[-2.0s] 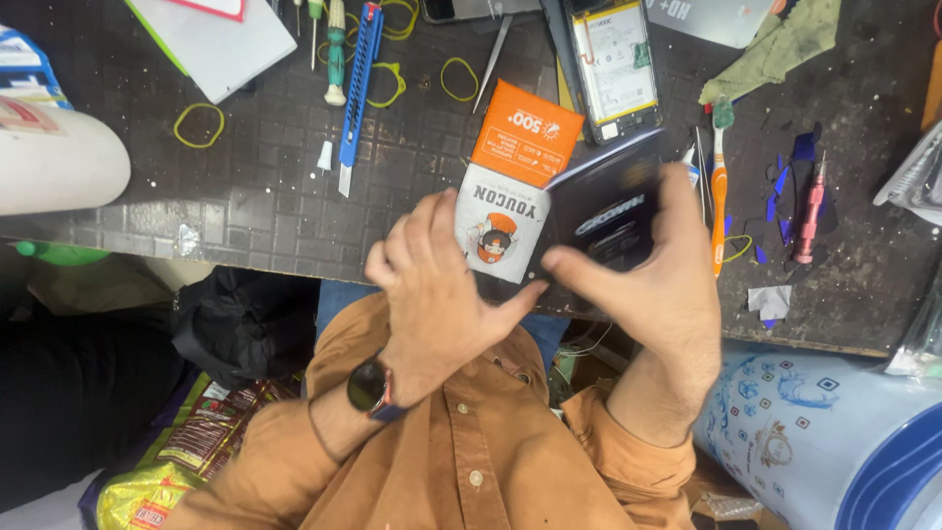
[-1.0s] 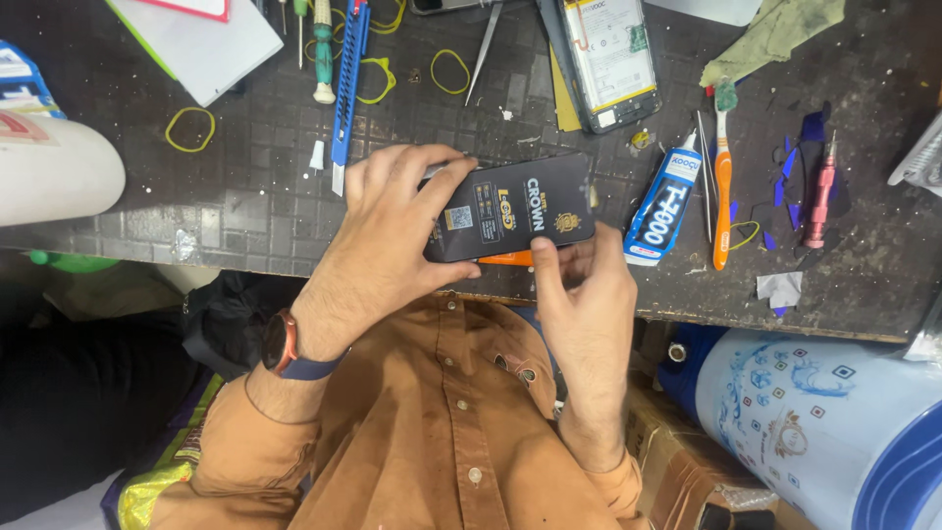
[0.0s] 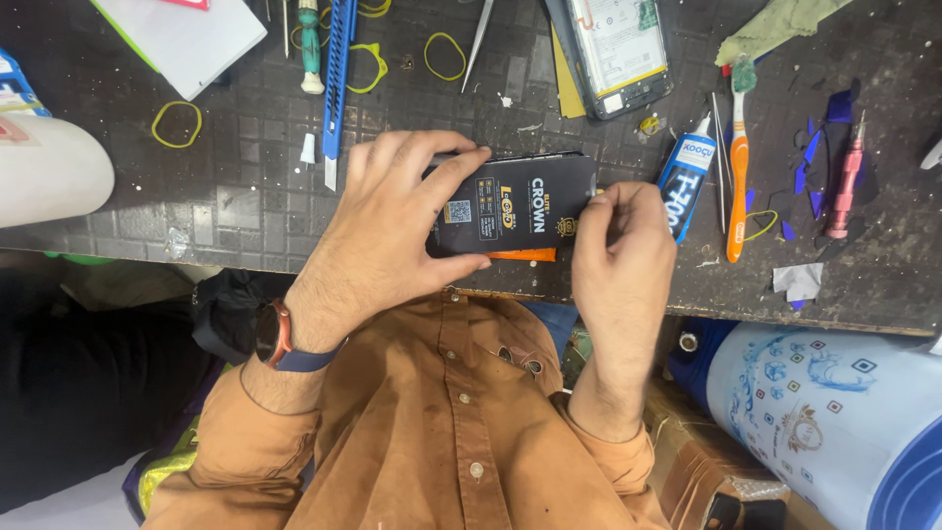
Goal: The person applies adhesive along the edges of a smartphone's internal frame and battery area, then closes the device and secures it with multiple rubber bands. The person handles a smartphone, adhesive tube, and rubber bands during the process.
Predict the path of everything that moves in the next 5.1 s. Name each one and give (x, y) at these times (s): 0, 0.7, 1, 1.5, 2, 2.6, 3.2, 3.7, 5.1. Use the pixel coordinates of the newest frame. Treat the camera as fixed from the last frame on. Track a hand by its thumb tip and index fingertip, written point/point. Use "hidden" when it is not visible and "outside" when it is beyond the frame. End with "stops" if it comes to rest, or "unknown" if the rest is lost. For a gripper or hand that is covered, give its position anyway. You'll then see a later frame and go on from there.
black phone display panel with green back: (500, 206) (450, 232) (371, 262) (348, 254) (353, 268) (363, 277) stops
clear CROWN protective film: (500, 206) (450, 232) hidden hidden hidden hidden hidden hidden hidden
left hand: (481, 268)/(483, 154) (449, 269)/(445, 162) (435, 284)/(394, 170) (427, 288)/(378, 168) (418, 293)/(372, 166) (410, 302)/(366, 172) stops
right hand: (604, 199)/(606, 205) (628, 229)/(602, 234) (622, 236)/(618, 234) (502, 251)/(508, 237) (438, 242)/(417, 221) (434, 253)/(414, 221) (435, 251)/(413, 221) (433, 250)/(420, 221) (437, 252)/(432, 226)

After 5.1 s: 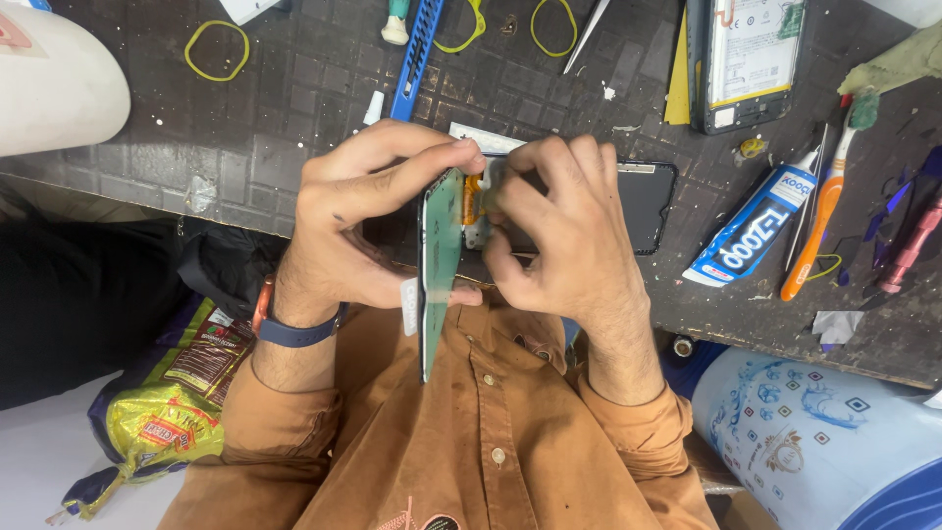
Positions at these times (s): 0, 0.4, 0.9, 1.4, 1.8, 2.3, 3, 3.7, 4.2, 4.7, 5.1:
black phone display panel with green back: (440, 262) (441, 260) (454, 265) (534, 272) (602, 235) (592, 220) (578, 216) (567, 214) (565, 211) stops
clear CROWN protective film: hidden hidden hidden (534, 272) (602, 235) (592, 220) (578, 216) (567, 214) (565, 211) stops
left hand: (481, 291)/(470, 147) (481, 288)/(468, 147) (481, 293)/(468, 148) (507, 300)/(527, 160) (551, 291)/(596, 157) (479, 207)/(454, 193) (467, 199)/(450, 200) (473, 245)/(442, 156) (467, 272)/(467, 158) (470, 266)/(466, 158) (474, 266)/(467, 166)
right hand: (501, 240)/(506, 213) (563, 230)/(564, 217) (791, 347)/(838, 328) (785, 445)/(854, 321) (698, 293)/(707, 231) (692, 262)/(706, 196) (585, 281)/(717, 158) (585, 275)/(639, 159) (585, 273)/(635, 157) (581, 276)/(631, 160) (569, 276)/(622, 166)

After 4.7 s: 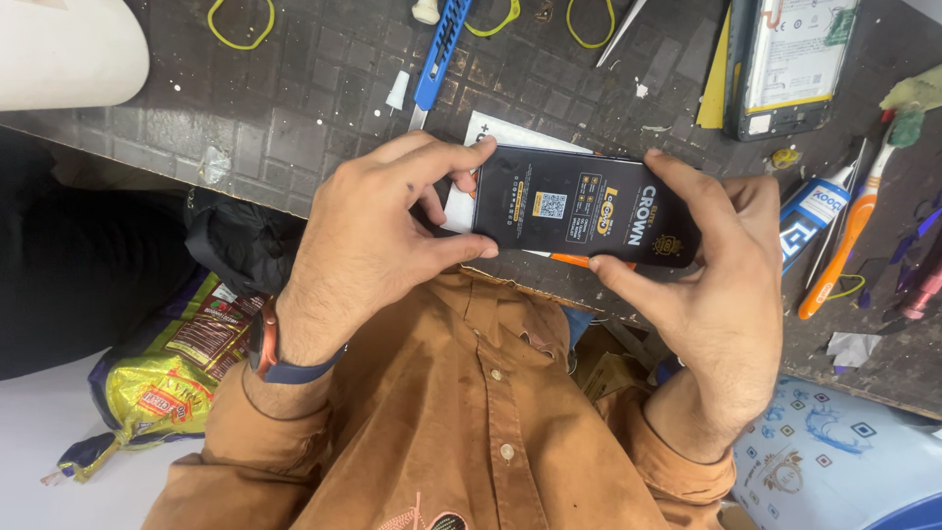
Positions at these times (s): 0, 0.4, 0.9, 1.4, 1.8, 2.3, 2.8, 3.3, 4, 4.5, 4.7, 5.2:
lavender smartphone body: (586, 206) (583, 202) (585, 203) (575, 214) (617, 229) (685, 276) (719, 296) (724, 280) (610, 347) (607, 364) (602, 356) (605, 349)
black phone display panel with green back: (586, 206) (583, 202) (585, 203) (575, 214) (620, 234) hidden hidden hidden (595, 349) (596, 364) (592, 356) (596, 350)
clear CROWN protective film: (586, 206) (583, 202) (585, 203) (575, 215) (622, 237) hidden hidden hidden (638, 364) (630, 373) (624, 365) (626, 357)
yellow rubber band: (846, 286) (846, 286) (846, 286) (846, 286) (846, 286) (846, 286) (846, 286) (846, 286) (846, 286) (846, 286) (846, 286) (931, 290)
left hand: (487, 253)/(493, 144) (492, 253)/(493, 152) (490, 248)/(494, 149) (500, 210)/(469, 146) (576, 227)/(564, 164) (681, 294)/(714, 248) (708, 324)/(744, 284) (695, 295)/(709, 250) (628, 381)/(661, 272) (634, 347)/(658, 348) (626, 337)/(653, 340) (633, 331)/(671, 317)
right hand: (597, 272)/(658, 157) (586, 271)/(649, 162) (561, 269)/(554, 159) (566, 264)/(555, 159) (569, 262)/(706, 184) (710, 350)/(793, 254) (791, 331)/(779, 276) (781, 315)/(794, 260) (654, 324)/(684, 314) (906, 325)/(888, 316) (860, 280)/(885, 267) outside

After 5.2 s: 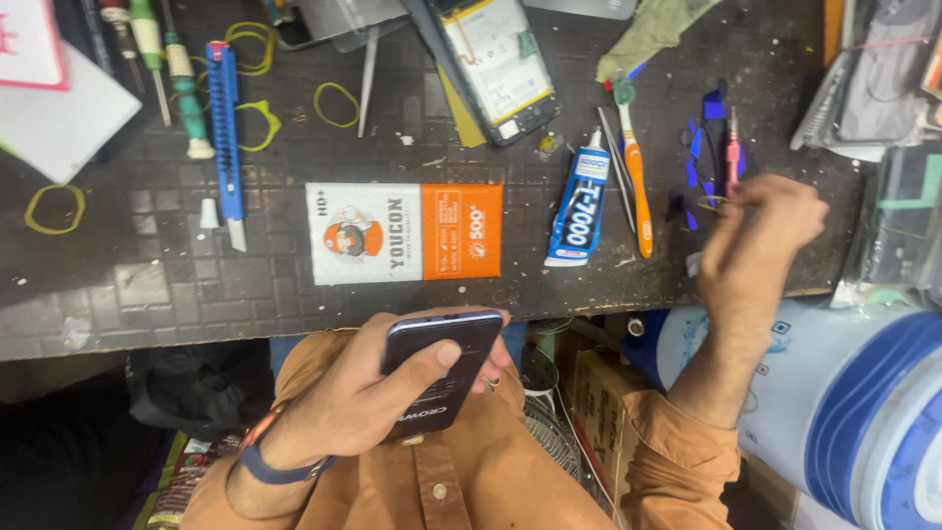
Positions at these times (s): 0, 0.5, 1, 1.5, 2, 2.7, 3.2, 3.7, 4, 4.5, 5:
lavender smartphone body: (437, 372) (427, 357) (416, 331) (420, 334) (424, 365) (429, 404) (437, 427) (436, 408) (439, 402) (290, 411) (354, 330)
black phone display panel with green back: (437, 375) (427, 357) (416, 331) (420, 334) (424, 365) (430, 410) (433, 412) (436, 415) (440, 408) (290, 414) (354, 330)
clear CROWN protective film: (437, 375) (428, 357) (420, 333) (426, 331) (436, 273) (487, 173) (525, 99) stops
yellow rubber band: (714, 203) (660, 317) (502, 423) (515, 409) (533, 208) (553, 334) (567, 426) (489, 340) (487, 318) (502, 314) (365, 338)
left hand: (454, 347)/(498, 319) (438, 307)/(491, 286) (407, 251)/(462, 240) (408, 250)/(464, 240) (392, 265)/(476, 262) (435, 401)/(492, 349) (461, 442)/(499, 375) (435, 399)/(464, 283) (440, 395)/(481, 311) (264, 393)/(326, 364) (261, 245)/(364, 232)
right hand: (727, 195)/(730, 192) (637, 295)/(643, 309) (439, 445)/(447, 434) (465, 396)/(470, 392) (478, 161)/(487, 174) (654, 182)/(654, 137) (471, 413)/(507, 382) (560, 420)/(522, 262) (629, 416)/(523, 242) (730, 287)/(657, 287) (436, 493)/(449, 455)

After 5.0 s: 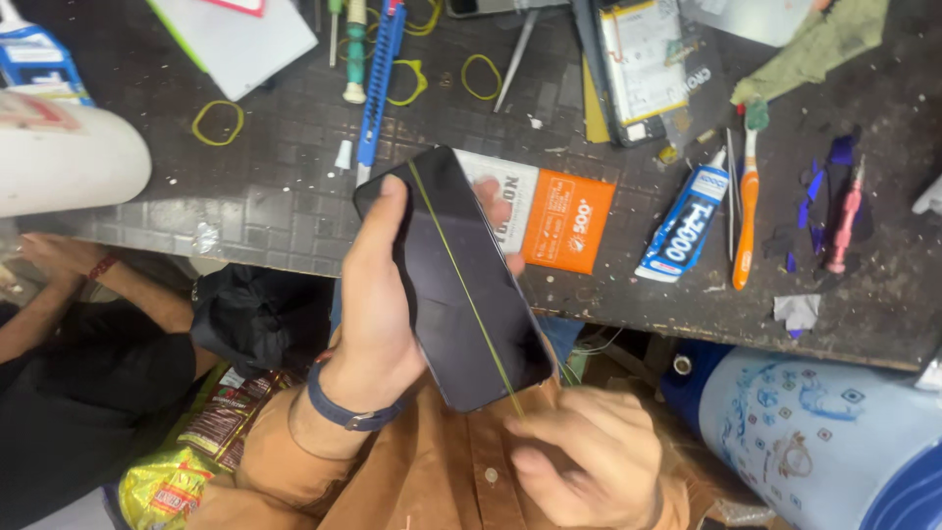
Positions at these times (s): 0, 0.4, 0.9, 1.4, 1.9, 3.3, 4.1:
lavender smartphone body: (455, 277) (513, 314) (551, 425) (524, 351) (466, 391) (548, 393) (537, 393)
black phone display panel with green back: (455, 277) (513, 314) hidden hidden hidden (548, 396) (537, 396)
yellow rubber band: (464, 287) (508, 312) (571, 373) (658, 457) (527, 424) (542, 398) (522, 407)
left hand: (388, 175)/(480, 183) (392, 269)/(495, 225) (555, 463)/(559, 401) (594, 421)/(646, 437) (497, 419)/(477, 379) (510, 278)/(533, 309) (479, 269)/(485, 313)
right hand: (512, 450)/(525, 417) (635, 366)/(595, 353) (538, 444)/(553, 428) (775, 462)/(764, 432) (723, 379)/(651, 324) (616, 421)/(576, 351) (621, 421)/(544, 336)

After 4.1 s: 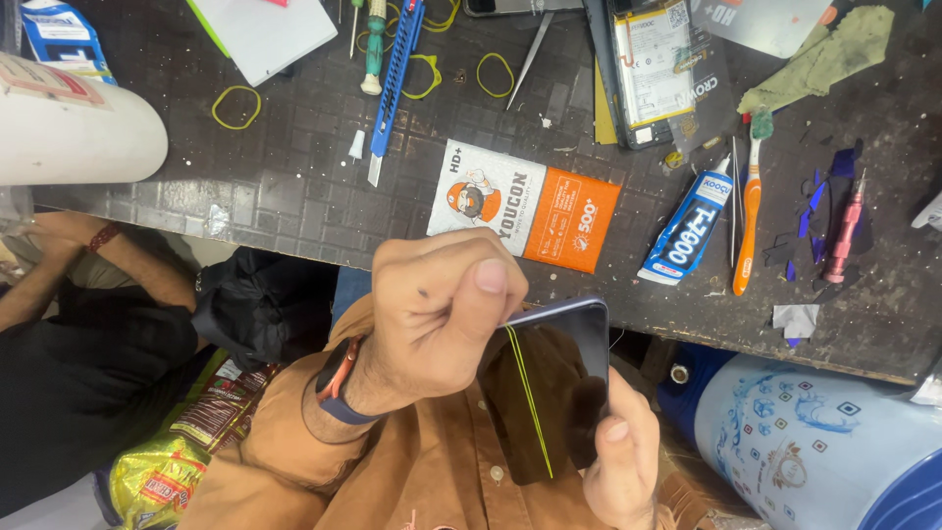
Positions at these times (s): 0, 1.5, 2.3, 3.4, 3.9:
lavender smartphone body: (545, 387) (562, 390) (591, 415) (548, 378) (507, 306)
black phone display panel with green back: (545, 390) (562, 393) (591, 415) (548, 378) (507, 306)
yellow rubber band: (530, 400) (534, 388) (566, 414) (522, 384) (488, 310)
left hand: (499, 259)/(499, 305) (517, 389)/(616, 311) (561, 410)/(673, 364) (491, 372)/(632, 320) (400, 224)/(560, 202)
right hand: (625, 419)/(549, 339) (507, 306)/(513, 283) (419, 26)/outside (415, 10)/outside (573, 219)/(556, 225)

